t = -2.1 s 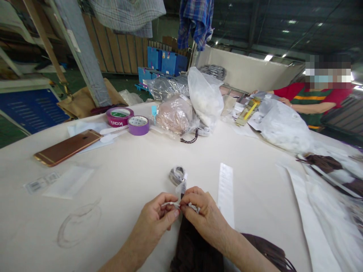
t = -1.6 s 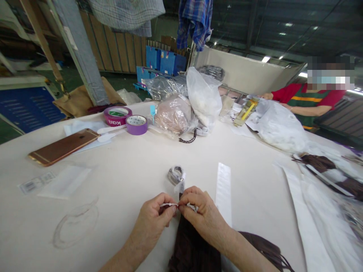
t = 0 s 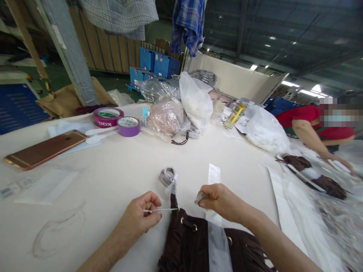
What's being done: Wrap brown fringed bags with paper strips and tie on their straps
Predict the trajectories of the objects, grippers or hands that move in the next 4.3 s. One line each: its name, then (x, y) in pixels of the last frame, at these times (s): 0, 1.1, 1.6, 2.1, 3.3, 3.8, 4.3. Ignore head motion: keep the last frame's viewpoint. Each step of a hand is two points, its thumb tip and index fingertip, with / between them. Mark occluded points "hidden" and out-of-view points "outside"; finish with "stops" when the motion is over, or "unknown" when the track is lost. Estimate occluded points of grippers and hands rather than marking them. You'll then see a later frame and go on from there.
brown fringed bag: (207, 248) (207, 248) (207, 248) (207, 248) (233, 233) (230, 239) (232, 242)
hang tag with white string: (201, 198) (170, 234) (146, 222) (133, 221) stops
coiled plastic-wrapped strap: (167, 177) (167, 177) (167, 177) (167, 177) (210, 234) (210, 235) (207, 230)
right hand: (202, 205)/(200, 208) (173, 217)/(174, 238) (171, 258)/(164, 271) (217, 222)/(207, 217) unknown

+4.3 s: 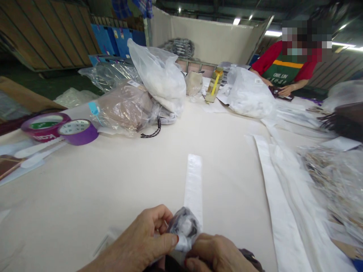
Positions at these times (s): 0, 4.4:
brown fringed bag: (184, 264) (198, 267)
left hand: (179, 240)/(177, 234) (161, 271)/outside
right hand: (188, 269)/outside (190, 266)/(186, 271)

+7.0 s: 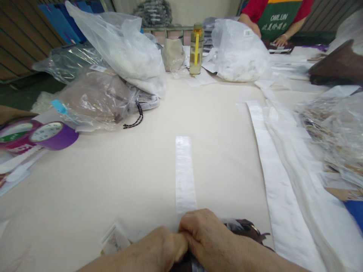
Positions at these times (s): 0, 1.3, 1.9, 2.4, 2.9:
brown fringed bag: (196, 253) outside outside outside outside
left hand: outside outside (154, 251)/(164, 252) outside/(121, 269) outside/(128, 267)
right hand: (188, 235)/(184, 249) outside outside outside outside

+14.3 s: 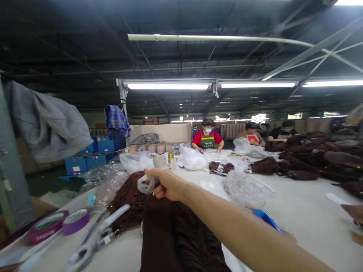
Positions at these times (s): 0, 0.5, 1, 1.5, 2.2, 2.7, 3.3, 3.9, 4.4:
brown fringed bag: hidden (159, 254) (166, 263) (168, 252) (178, 260) outside (174, 265) (176, 271) outside

